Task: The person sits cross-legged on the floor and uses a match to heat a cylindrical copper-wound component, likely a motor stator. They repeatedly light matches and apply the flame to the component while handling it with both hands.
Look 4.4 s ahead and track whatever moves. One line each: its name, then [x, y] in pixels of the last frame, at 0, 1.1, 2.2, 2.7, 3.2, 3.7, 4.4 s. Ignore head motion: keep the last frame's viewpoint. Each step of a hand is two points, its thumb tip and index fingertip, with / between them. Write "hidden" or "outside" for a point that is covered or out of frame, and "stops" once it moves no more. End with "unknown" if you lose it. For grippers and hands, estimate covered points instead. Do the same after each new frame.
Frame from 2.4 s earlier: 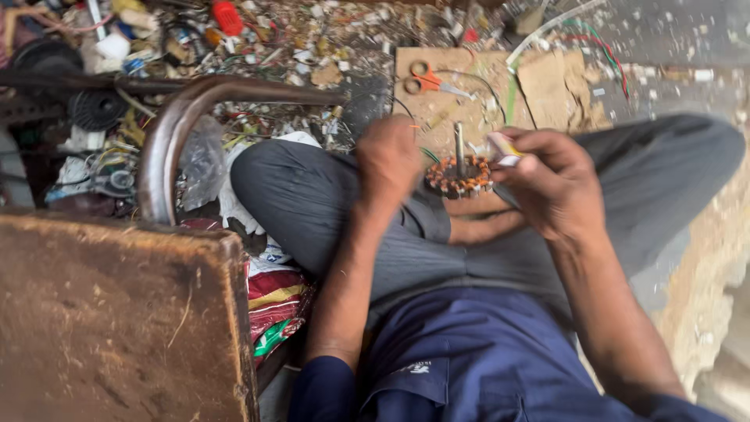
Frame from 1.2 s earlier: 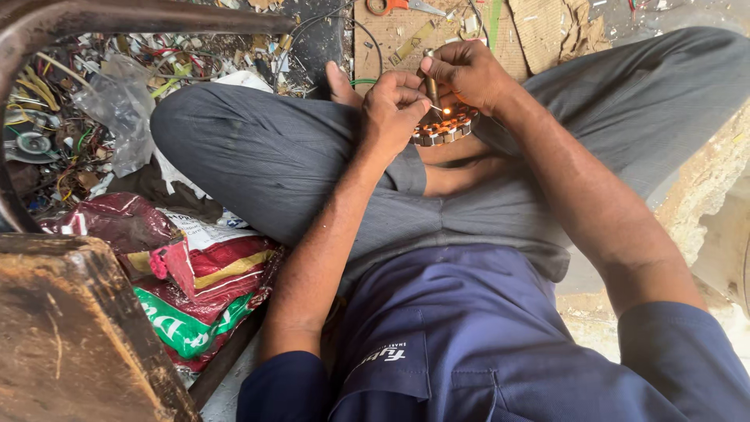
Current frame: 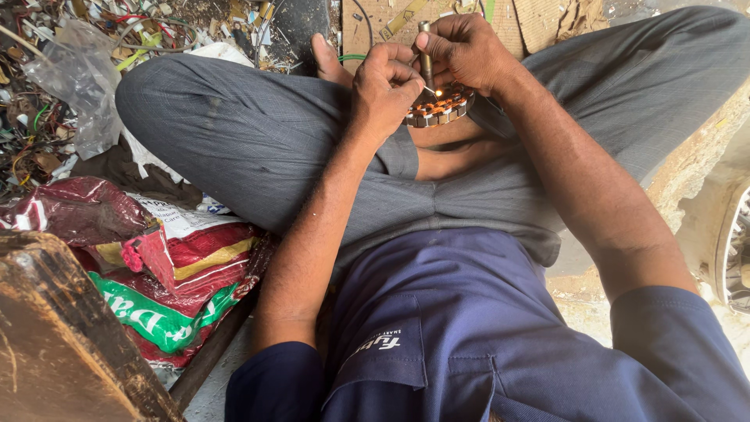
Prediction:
copper-wound stator with metal shaft: [437, 103] [429, 110] [457, 111] [420, 112] [421, 101] [416, 104] [403, 99]
left hand: [420, 79]/[406, 52] [419, 88]/[417, 63] outside outside [379, 83]/[373, 63] [405, 100]/[401, 91] [426, 112]/[423, 111]
right hand: [419, 36]/[423, 55] [425, 96]/[425, 72] [449, 46]/[444, 51] [411, 75]/[410, 74] [426, 58]/[429, 53] [429, 121]/[428, 106] [449, 91]/[455, 77]

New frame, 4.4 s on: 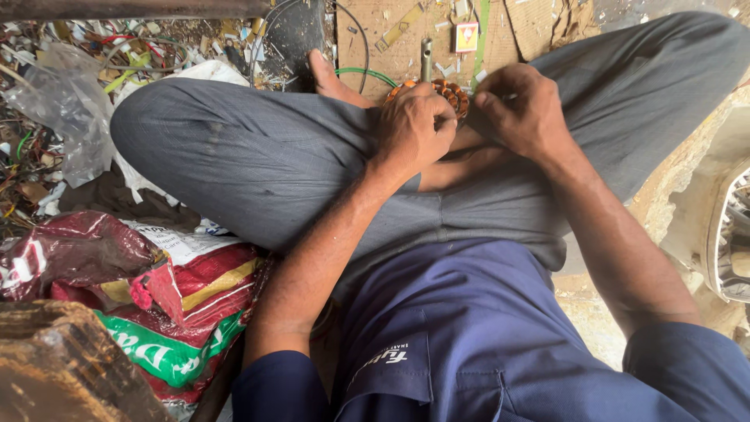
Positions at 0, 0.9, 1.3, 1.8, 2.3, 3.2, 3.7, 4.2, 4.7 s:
copper-wound stator with metal shaft: [429, 105] [435, 104] [435, 103] [431, 102] [430, 100] [471, 88] [470, 83] [481, 75] [476, 69]
left hand: [452, 118]/[448, 117] [455, 121]/[450, 119] [456, 121]/[453, 118] [452, 119]/[449, 119] [451, 119]/[447, 116] [468, 111]/[469, 101] [465, 103]/[466, 94] [466, 96]/[467, 84] [469, 90]/[471, 82]
right hand: [476, 98]/[482, 85] [474, 125]/[474, 113] [478, 125]/[479, 119] [478, 103]/[480, 93] [471, 127]/[468, 113] [481, 102]/[481, 97] [469, 101]/[471, 96] [483, 106]/[490, 97] [480, 90]/[481, 81]

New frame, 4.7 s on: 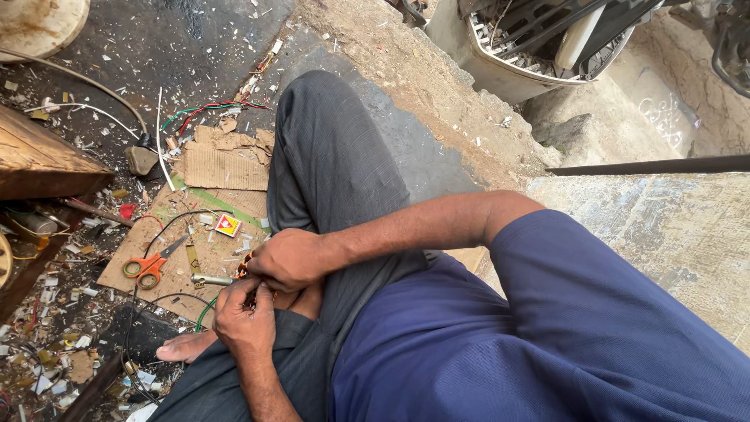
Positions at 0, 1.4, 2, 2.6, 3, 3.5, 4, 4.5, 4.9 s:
copper-wound stator with metal shaft: [250, 274] [250, 276] [249, 268] [255, 267] [256, 271] [252, 274] [250, 269] [259, 259] [256, 267]
left hand: [262, 285]/[257, 281] [261, 285]/[255, 282] [257, 284]/[252, 280] [265, 282]/[257, 275] [265, 282]/[259, 279] [268, 285]/[260, 281] [269, 274]/[258, 269] [276, 269]/[267, 264] [264, 270]/[258, 267]
right hand: [266, 276]/[263, 268] [263, 275]/[262, 267] [271, 281]/[269, 272] [275, 280]/[269, 271] [260, 268]/[266, 261] [275, 279]/[268, 270] [279, 275]/[257, 264] [266, 264]/[267, 253] [273, 281]/[266, 270]

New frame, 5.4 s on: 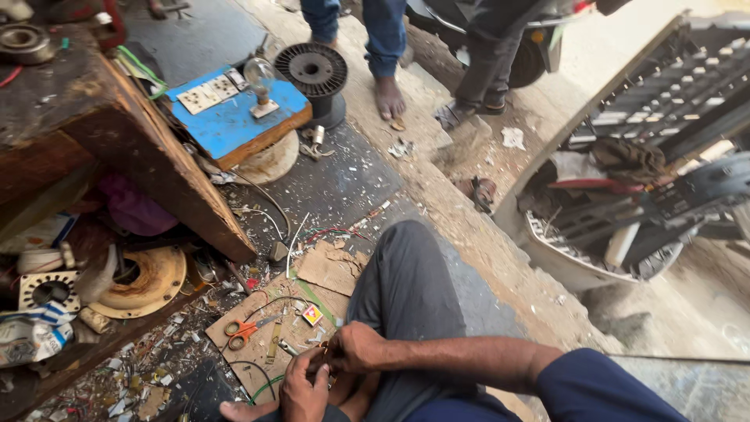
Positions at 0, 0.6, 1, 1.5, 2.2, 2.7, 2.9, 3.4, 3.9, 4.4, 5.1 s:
copper-wound stator with metal shaft: [325, 355] [328, 356] [330, 351] [330, 349] [303, 371] stops
left hand: [325, 362]/[318, 345] [327, 363]/[316, 345] [327, 363]/[316, 339] [330, 363]/[319, 337] [314, 365]/[302, 348] stops
right hand: [330, 358]/[335, 349] [337, 363]/[339, 356] [339, 360]/[339, 353] [339, 362]/[340, 352] [331, 356]/[317, 352] [335, 364]/[322, 362] [328, 361]/[328, 358] [330, 357]/[321, 351] [327, 353]/[329, 348] [334, 358]/[321, 354] [327, 360]/[329, 353]

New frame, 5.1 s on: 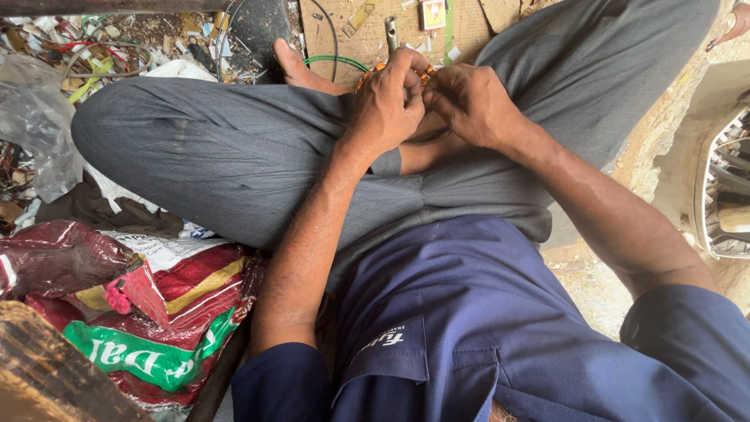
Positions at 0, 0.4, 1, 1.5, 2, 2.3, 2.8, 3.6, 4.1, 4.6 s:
copper-wound stator with metal shaft: [398, 88] [397, 86] [416, 82] [437, 84] [423, 90] [420, 90] [423, 77] [408, 75] [420, 80] [403, 76]
left hand: [413, 94]/[419, 63] [414, 93]/[419, 51] [425, 91]/[433, 55] [424, 98]/[434, 61] [421, 96]/[429, 62] [421, 100]/[437, 66] [429, 88]/[436, 62] [381, 86]/[380, 65] [406, 53]/[401, 36] [390, 31]/[372, 26]
right hand: [428, 100]/[434, 94] [432, 92]/[431, 101] [440, 92]/[440, 88] [443, 109]/[442, 91] [446, 112]/[436, 99] [455, 97]/[454, 83] [454, 107]/[454, 86] [437, 126]/[428, 111] [439, 130]/[416, 109] [470, 89]/[473, 67]

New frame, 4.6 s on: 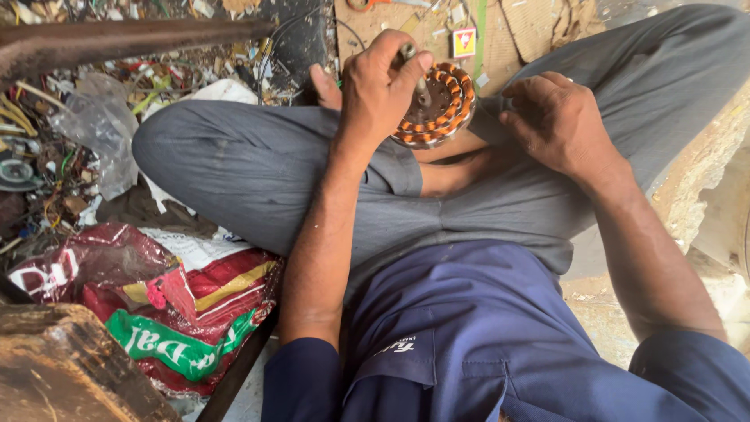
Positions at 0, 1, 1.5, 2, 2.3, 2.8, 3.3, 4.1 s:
copper-wound stator with metal shaft: [431, 105] [410, 125] [394, 131] stops
red and green wires: hidden outside hidden hidden hidden [455, 78] [447, 66] [456, 76]
left hand: [429, 58]/[412, 52] [443, 112]/[435, 113] [358, 101]/[353, 93] [375, 85]/[364, 69] [477, 74]/[500, 24] [434, 95]/[436, 67] [418, 59]/[418, 53] [430, 68]/[426, 68]
right hand: [505, 115]/[509, 94] [472, 64]/[474, 62] unknown

